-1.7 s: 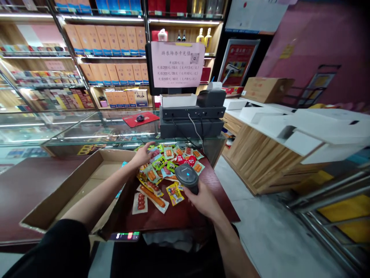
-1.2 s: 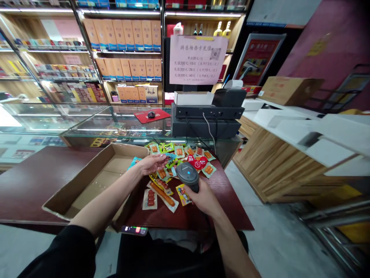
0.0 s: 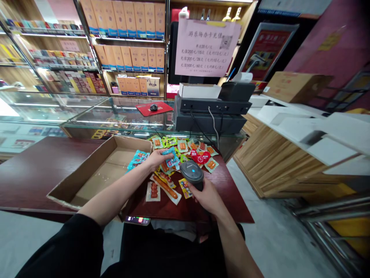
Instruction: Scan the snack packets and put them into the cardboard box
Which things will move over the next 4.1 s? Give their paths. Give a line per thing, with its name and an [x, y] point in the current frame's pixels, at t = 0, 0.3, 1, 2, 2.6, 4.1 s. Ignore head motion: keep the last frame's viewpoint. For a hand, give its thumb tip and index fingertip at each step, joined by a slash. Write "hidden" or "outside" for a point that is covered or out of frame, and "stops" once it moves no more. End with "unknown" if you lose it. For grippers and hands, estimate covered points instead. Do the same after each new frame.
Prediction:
gray barcode scanner: [192, 174] [191, 174] [193, 173] [164, 167] [177, 165] [220, 174]
blue snack packet: [171, 159] [175, 156] [175, 159] [142, 157] stops
left hand: [176, 155]/[174, 154] [176, 155]/[172, 153] [177, 159]/[171, 156] [143, 154]/[137, 153] [148, 150]/[145, 149] [181, 168]/[180, 164]
right hand: [189, 184]/[189, 180] [187, 184]/[188, 181] [189, 183]/[188, 179] [162, 177]/[162, 172] [174, 175]/[175, 171] [216, 183]/[216, 185]

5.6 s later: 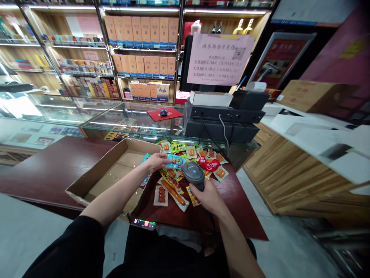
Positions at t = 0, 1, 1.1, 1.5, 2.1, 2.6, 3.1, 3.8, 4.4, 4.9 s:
gray barcode scanner: [194, 174] [191, 173] [189, 172] [170, 172] [166, 172] [208, 177] [228, 184] [216, 182] [209, 183] [203, 181]
blue snack packet: [175, 161] [171, 158] [164, 156] [140, 165] [146, 168] stops
left hand: [174, 161]/[171, 159] [169, 156]/[167, 155] [162, 155]/[161, 153] [138, 165]/[137, 163] [138, 171]/[134, 171] [175, 160]/[172, 160] [181, 170]/[179, 167] [173, 159]/[174, 157] [183, 162]/[183, 155] [187, 156]/[182, 156]
right hand: [190, 183]/[190, 177] [188, 183]/[188, 181] [186, 183]/[186, 183] [169, 181]/[169, 180] [163, 181]/[164, 177] [205, 186]/[205, 182] [224, 194]/[222, 191] [214, 192]/[212, 187] [206, 194]/[204, 187] [200, 193]/[199, 188]

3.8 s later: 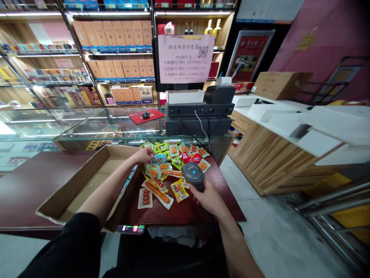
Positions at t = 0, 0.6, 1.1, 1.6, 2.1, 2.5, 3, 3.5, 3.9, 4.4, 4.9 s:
gray barcode scanner: [193, 175] [186, 178] [181, 177] [181, 176] [182, 177] [180, 173] [156, 172] [156, 172] [159, 172] [190, 174] [200, 178]
blue snack packet: [158, 159] [161, 156] [162, 160] [165, 163] [166, 164] [160, 157] [121, 160] [135, 160] [133, 163] stops
left hand: [155, 159]/[156, 158] [162, 161]/[162, 154] [165, 155]/[162, 156] [165, 165]/[163, 160] [164, 167]/[163, 161] [159, 158]/[157, 154] [120, 158]/[120, 156] [135, 156]/[132, 156] [134, 157]/[132, 154] [168, 160]/[166, 156] [180, 178]/[178, 176]
right hand: [191, 185]/[190, 181] [183, 188]/[183, 182] [178, 188]/[179, 183] [178, 186]/[179, 182] [179, 186]/[180, 183] [177, 182]/[178, 179] [154, 181]/[155, 178] [153, 181]/[154, 177] [157, 181]/[158, 178] [187, 183]/[188, 182] [197, 188]/[198, 187]

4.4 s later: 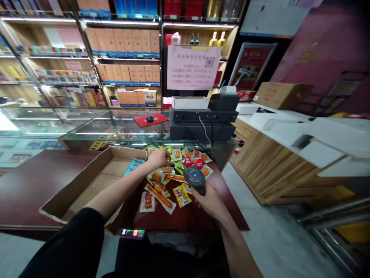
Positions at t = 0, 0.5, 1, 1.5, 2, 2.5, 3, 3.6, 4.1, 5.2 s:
gray barcode scanner: [195, 178] [204, 184] [202, 184] [197, 185] [198, 183] [197, 183] [196, 181] [166, 178] hidden [203, 184]
yellow snack packet: [182, 195] [182, 195] [184, 198] [181, 169] [181, 168] [181, 168] [181, 163] [123, 180] [113, 198] [117, 198]
left hand: [172, 164]/[170, 160] [184, 183]/[181, 180] [183, 199]/[178, 190] [183, 173]/[176, 169] [181, 167]/[174, 163] [181, 169]/[174, 164] [180, 162]/[173, 158] [121, 178]/[121, 176] [114, 198]/[115, 195] [183, 181]/[182, 179]
right hand: [192, 188]/[192, 186] [201, 193]/[202, 192] [199, 193]/[198, 191] [194, 193]/[195, 193] [195, 192]/[195, 191] [194, 192]/[195, 192] [193, 190]/[194, 190] [163, 187]/[165, 183] unknown

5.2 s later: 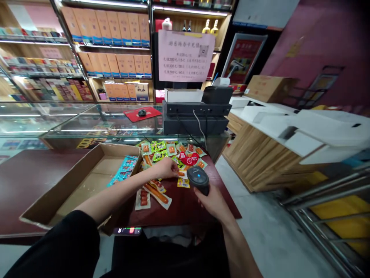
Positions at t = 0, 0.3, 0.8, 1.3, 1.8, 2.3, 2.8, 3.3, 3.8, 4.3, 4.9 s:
gray barcode scanner: [198, 178] [200, 180] [193, 178] [169, 149] [163, 152] [162, 154] [161, 155] [159, 157] [162, 154] [172, 147] [185, 141]
yellow snack packet: [183, 182] [185, 181] [180, 182] [149, 150] [141, 147] [142, 148] [139, 147] [104, 181] [115, 192] [114, 196] [114, 196]
left hand: [178, 176]/[177, 174] [182, 187]/[185, 177] [181, 179]/[180, 173] [148, 150]/[142, 147] [138, 147]/[132, 145] [139, 146]/[134, 146] [135, 146]/[130, 145] [105, 179]/[100, 177] [111, 192]/[108, 190] [141, 157]/[140, 157] [155, 177]/[156, 176]
right hand: [195, 188]/[196, 190] [197, 188]/[199, 191] [190, 186]/[192, 186] [168, 159]/[170, 159] [163, 161]/[162, 158] [163, 162]/[160, 159] [162, 164]/[160, 160] [158, 166]/[159, 163] [160, 163]/[163, 161] [170, 156]/[170, 152] [184, 150]/[182, 144]

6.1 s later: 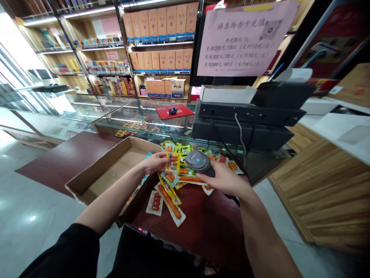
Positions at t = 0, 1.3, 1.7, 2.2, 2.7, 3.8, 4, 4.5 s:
gray barcode scanner: [199, 162] [197, 164] [196, 163] [187, 168] [181, 170] [223, 154] [228, 154] [251, 153]
yellow snack packet: [172, 161] [174, 158] [171, 157] [127, 167] [126, 190] hidden hidden hidden
left hand: [175, 162]/[176, 157] [174, 158]/[173, 155] [172, 155]/[172, 153] [126, 168]/[126, 164] [111, 205]/[115, 193] [184, 172]/[184, 167] [190, 169]/[190, 165] [202, 166]/[201, 163]
right hand: [198, 173]/[196, 167] [195, 175]/[195, 171] [195, 176]/[195, 170] [183, 180]/[189, 180] [177, 181]/[185, 183] [219, 165]/[218, 158] [225, 165]/[223, 158] [245, 164]/[243, 168]

